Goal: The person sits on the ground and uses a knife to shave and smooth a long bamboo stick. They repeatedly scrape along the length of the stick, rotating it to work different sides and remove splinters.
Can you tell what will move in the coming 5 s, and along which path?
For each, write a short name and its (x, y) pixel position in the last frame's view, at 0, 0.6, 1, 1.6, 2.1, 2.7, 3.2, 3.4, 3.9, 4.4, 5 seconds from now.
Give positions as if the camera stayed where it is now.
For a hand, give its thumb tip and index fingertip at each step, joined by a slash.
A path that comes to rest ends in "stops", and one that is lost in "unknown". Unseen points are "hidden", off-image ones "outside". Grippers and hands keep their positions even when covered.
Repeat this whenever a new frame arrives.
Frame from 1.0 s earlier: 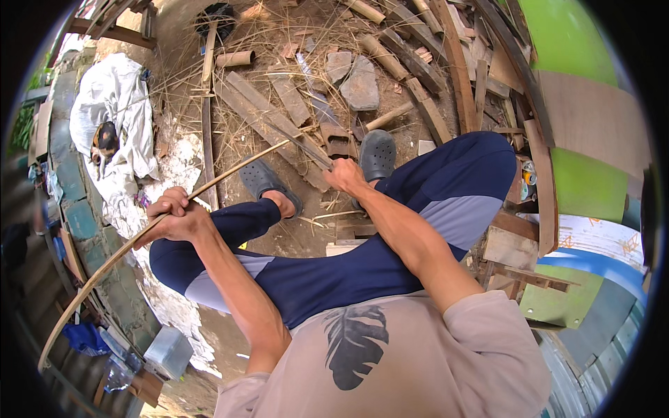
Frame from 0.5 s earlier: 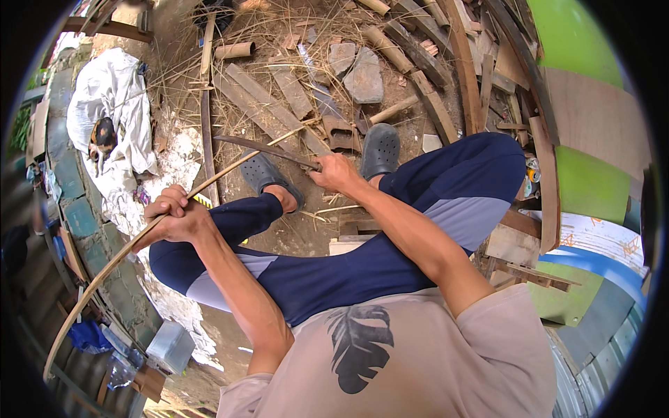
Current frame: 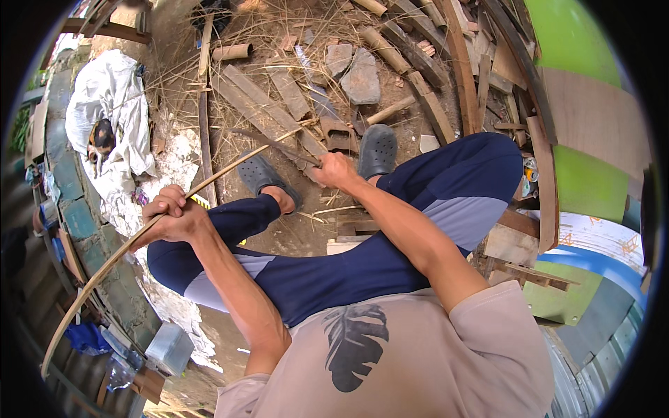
long flat bamboo strip: (178, 203) (165, 206) (146, 211) (190, 113) (270, 24) (249, 53) (234, 69) (259, 51) (214, 105) (189, 129) (231, 89)
long dark-bladed knife: (282, 147) (321, 141) (307, 65) (302, 61) (383, 25) (363, 42) (348, 46) (353, 44) (307, 72) (311, 31) (307, 4)
left hand: (139, 262)/(165, 209) (133, 250)/(159, 203) (104, 251)/(122, 214) (213, 119)/(248, 82) (208, 63)/(233, 46) (102, 71)/(112, 59) (90, 105)/(98, 99) (82, 134)/(88, 124) (141, 109)/(162, 103) (113, 162)/(130, 156) (137, 193)/(149, 170)
right hand: (318, 169)/(325, 165) (339, 166)/(345, 164) (327, 126)/(339, 113) (335, 116)/(350, 100) (410, 91)/(420, 86) (397, 103)/(412, 98) (391, 105)/(401, 98) (394, 102)/(404, 95) (362, 115)/(375, 108) (362, 82)/(364, 75) (347, 74)/(368, 75)

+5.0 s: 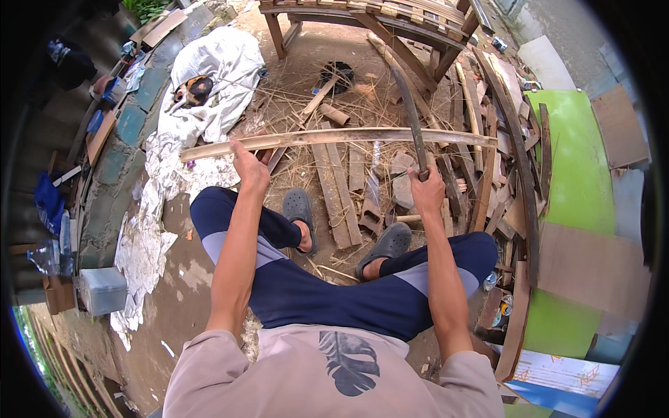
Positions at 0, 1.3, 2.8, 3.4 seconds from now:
long flat bamboo strip: (340, 135) (337, 151) (240, 186) (240, 201)
long dark-bladed knife: (412, 115) (463, 137) (269, 185) (260, 206)
left hand: (232, 142)/(249, 137) (145, 177)/(189, 155) (152, 245)/(195, 197) (159, 260)/(197, 219)
right hand: (410, 169)/(421, 176) (416, 160)/(421, 165) (306, 238)/(317, 233) (297, 254)/(304, 252)

